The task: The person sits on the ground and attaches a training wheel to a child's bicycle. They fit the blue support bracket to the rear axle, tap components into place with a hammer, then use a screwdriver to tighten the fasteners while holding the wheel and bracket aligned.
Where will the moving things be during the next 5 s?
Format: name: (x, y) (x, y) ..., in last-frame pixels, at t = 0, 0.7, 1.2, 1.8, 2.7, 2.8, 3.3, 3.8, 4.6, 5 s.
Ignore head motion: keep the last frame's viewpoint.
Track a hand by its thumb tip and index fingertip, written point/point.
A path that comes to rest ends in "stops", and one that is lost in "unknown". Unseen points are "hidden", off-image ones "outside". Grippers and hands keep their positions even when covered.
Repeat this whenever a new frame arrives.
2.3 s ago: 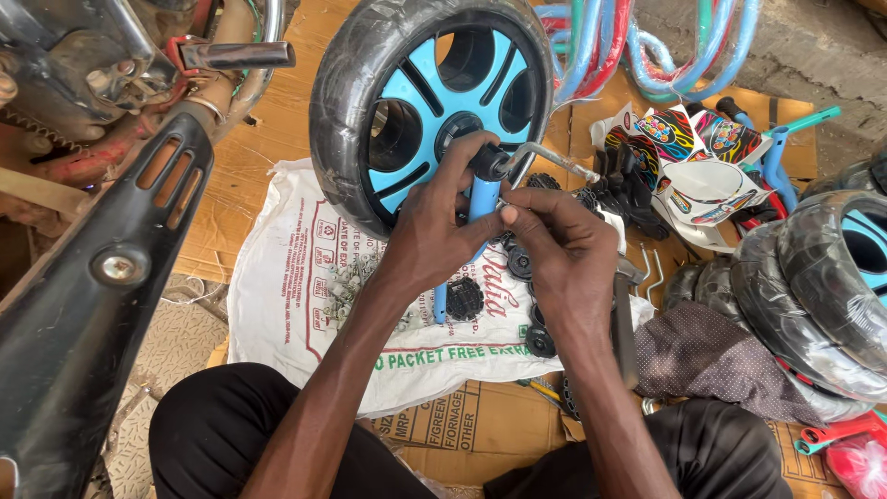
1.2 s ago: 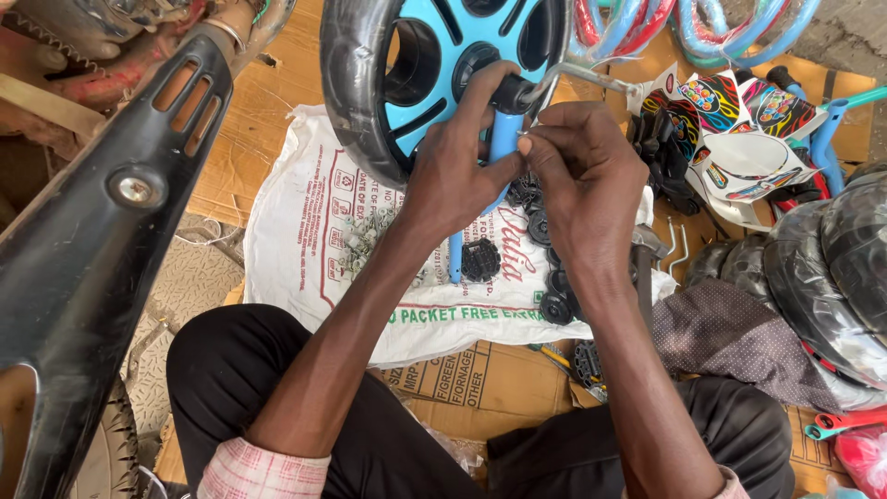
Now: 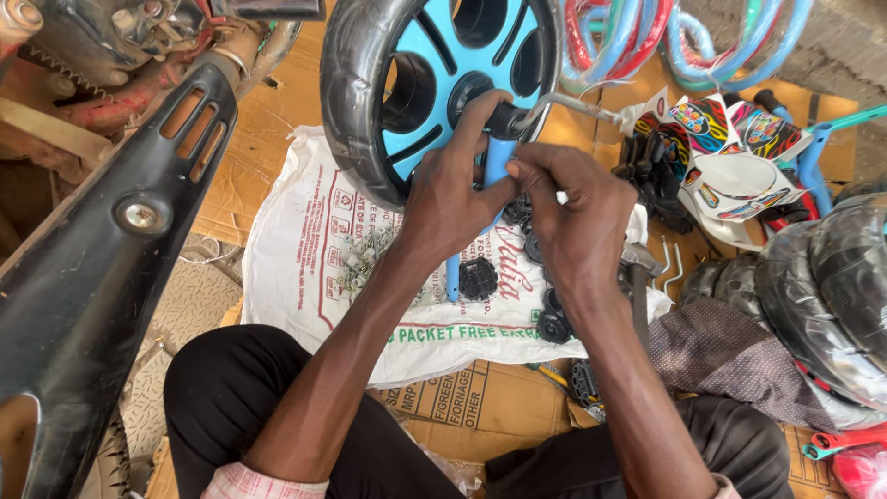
black and blue wheel with blue fork and crank: (450, 108) (451, 108) (462, 111) (439, 100) (405, 113) (406, 111) (449, 120) (452, 112) stops
yellow screwdriver with green handle: (556, 377) (556, 377) (556, 377) (556, 377) (556, 377) (555, 373) (652, 350) (707, 321) (569, 310) (565, 326)
left hand: (519, 179)/(502, 88) (525, 181)/(502, 93) (533, 186)/(518, 99) (491, 164)/(471, 69) (451, 139)/(426, 93) (461, 150)/(444, 102) (485, 193)/(478, 139) (513, 225)/(565, 271) (436, 269)/(434, 275) (445, 274)/(447, 274)
right hand: (518, 165)/(524, 149) (523, 167)/(523, 152) (545, 174)/(536, 168) (530, 229)/(530, 224) (552, 385)/(552, 362) (552, 382)/(553, 360) (626, 367)/(626, 354) (714, 334)/(716, 321) (547, 387)/(553, 344) (552, 374)/(537, 367)

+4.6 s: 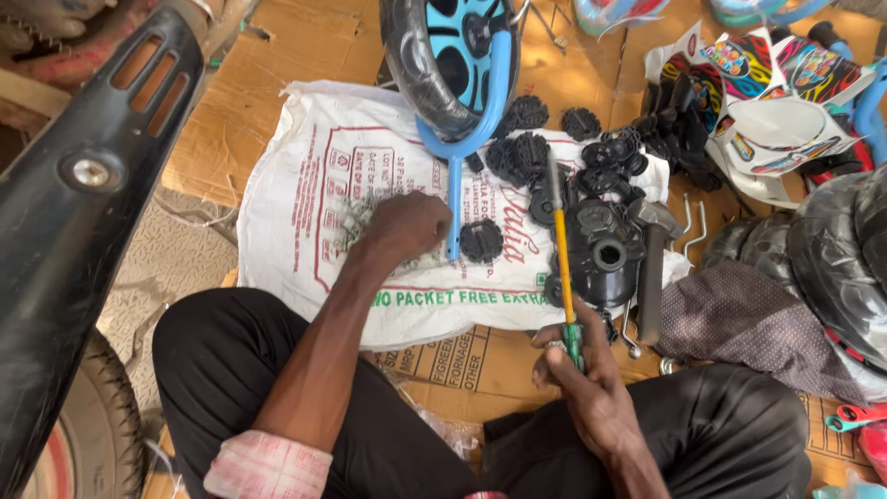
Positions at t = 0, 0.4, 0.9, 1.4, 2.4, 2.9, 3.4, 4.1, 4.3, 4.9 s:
black and blue wheel with blue fork and crank: (452, 62) (452, 62) (452, 62) (452, 62) (452, 62) (449, 48) (469, 49) (465, 66) (448, 65) (445, 69)
yellow screwdriver with green handle: (564, 270) (564, 288) (534, 275) (535, 287) (555, 291) (601, 283) (598, 289) (542, 240) (535, 239) (504, 230)
left hand: (439, 231)/(437, 237) (449, 235)/(450, 236) (466, 169)/(473, 168) (472, 187)/(479, 188) (466, 158)/(467, 162) (517, 66)/(479, 14) (479, 106)/(496, 41) (479, 118)/(479, 77) (462, 121)/(462, 81) (471, 137)/(479, 82)
right hand: (550, 352)/(559, 308) (557, 338)/(543, 331) (546, 345)/(554, 315) (555, 355)/(555, 327) (573, 360)/(567, 338) (602, 365)/(596, 342) (596, 358)/(588, 339) (565, 319)/(562, 296) (558, 317)/(554, 294) (525, 291)/(532, 268)

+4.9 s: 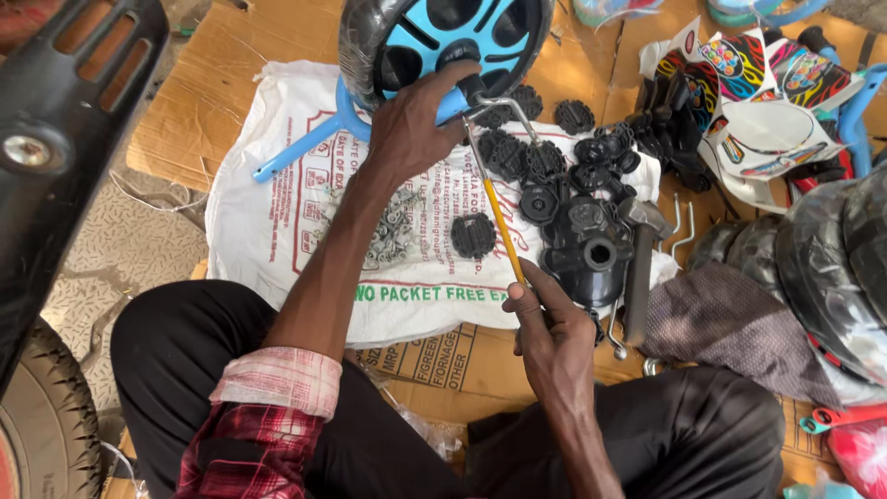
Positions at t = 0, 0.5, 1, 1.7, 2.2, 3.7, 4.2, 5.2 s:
yellow screwdriver with green handle: (503, 233) (502, 228) (496, 218) (497, 216) (494, 213) (490, 100) stops
left hand: (463, 126)/(473, 68) (463, 123)/(466, 64) (469, 129)/(464, 71) (465, 126)/(464, 68) (466, 123)/(464, 69) (458, 121)/(460, 67) (443, 123)/(459, 65) (438, 110)/(449, 74)
right hand: (515, 290)/(521, 265) (512, 280)/(519, 257) (508, 267)/(514, 248) (512, 268)/(516, 248) (511, 264)/(515, 245) (458, 115)/(459, 116) (455, 113)/(455, 121) (454, 110)/(449, 119)

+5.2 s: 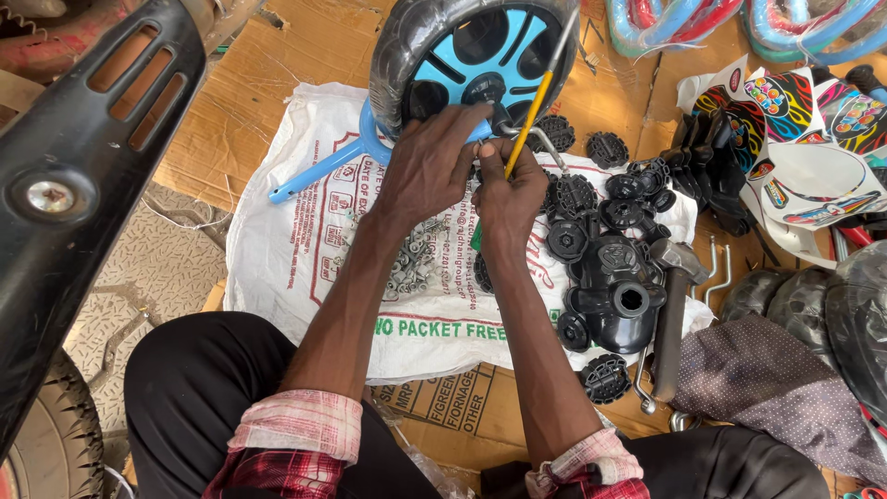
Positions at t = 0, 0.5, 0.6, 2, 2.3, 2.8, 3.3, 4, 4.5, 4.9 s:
yellow screwdriver with green handle: (524, 133) (525, 129) (525, 127) (522, 248) (522, 246) (531, 245) (531, 244) stops
left hand: (469, 145)/(483, 110) (472, 143)/(475, 134) (474, 141)/(475, 132) (474, 142)/(474, 132) (475, 144)/(475, 133) (473, 141)/(477, 132) (474, 142)/(462, 106) (504, 140)/(465, 126) (502, 133)/(465, 126) (507, 131)/(468, 129)
right hand: (485, 145)/(479, 153) (482, 140)/(483, 149) (483, 145)/(491, 148) (529, 313)/(541, 272) (535, 313)/(545, 271) (545, 308)/(554, 267) (540, 306)/(553, 265) (527, 309)/(544, 268) (527, 306)/(529, 280) (538, 305)/(548, 273)

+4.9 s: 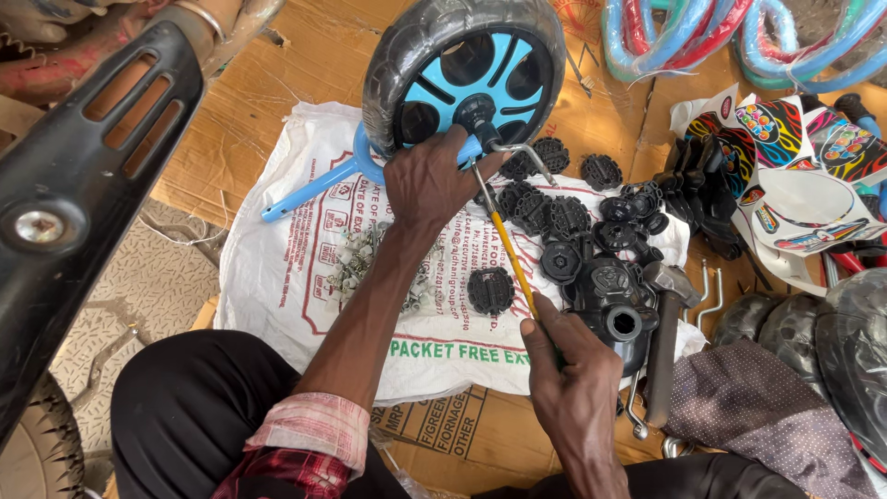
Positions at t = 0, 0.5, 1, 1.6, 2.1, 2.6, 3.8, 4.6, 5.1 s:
right hand: (529, 329)/(540, 297) (536, 329)/(535, 311) (544, 323)/(529, 317) (537, 324)/(541, 308) (531, 332)/(535, 312) (552, 320)/(530, 314) (538, 329)/(534, 314) (558, 313)/(535, 308) (536, 316)/(542, 294)

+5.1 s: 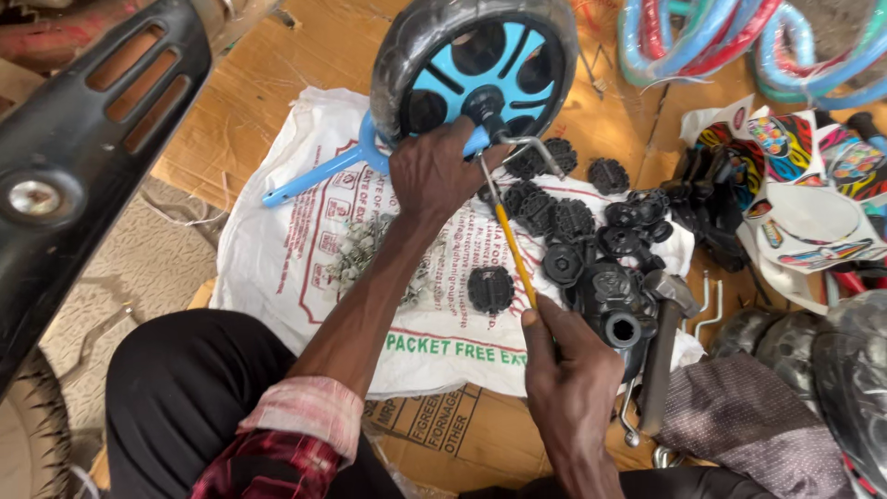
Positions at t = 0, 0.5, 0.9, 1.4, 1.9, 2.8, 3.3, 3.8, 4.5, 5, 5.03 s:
yellow screwdriver with green handle: (520, 265) (535, 275) (526, 271) stops
right hand: (535, 317)/(543, 295) (553, 326)/(545, 310) (541, 326)/(549, 313) (559, 320)/(541, 318) (543, 324)/(541, 318) (538, 333)/(544, 314) (566, 320)/(548, 317) (545, 330)/(550, 315) (545, 327)/(554, 312) (566, 318)/(539, 316) (564, 321)/(539, 316)

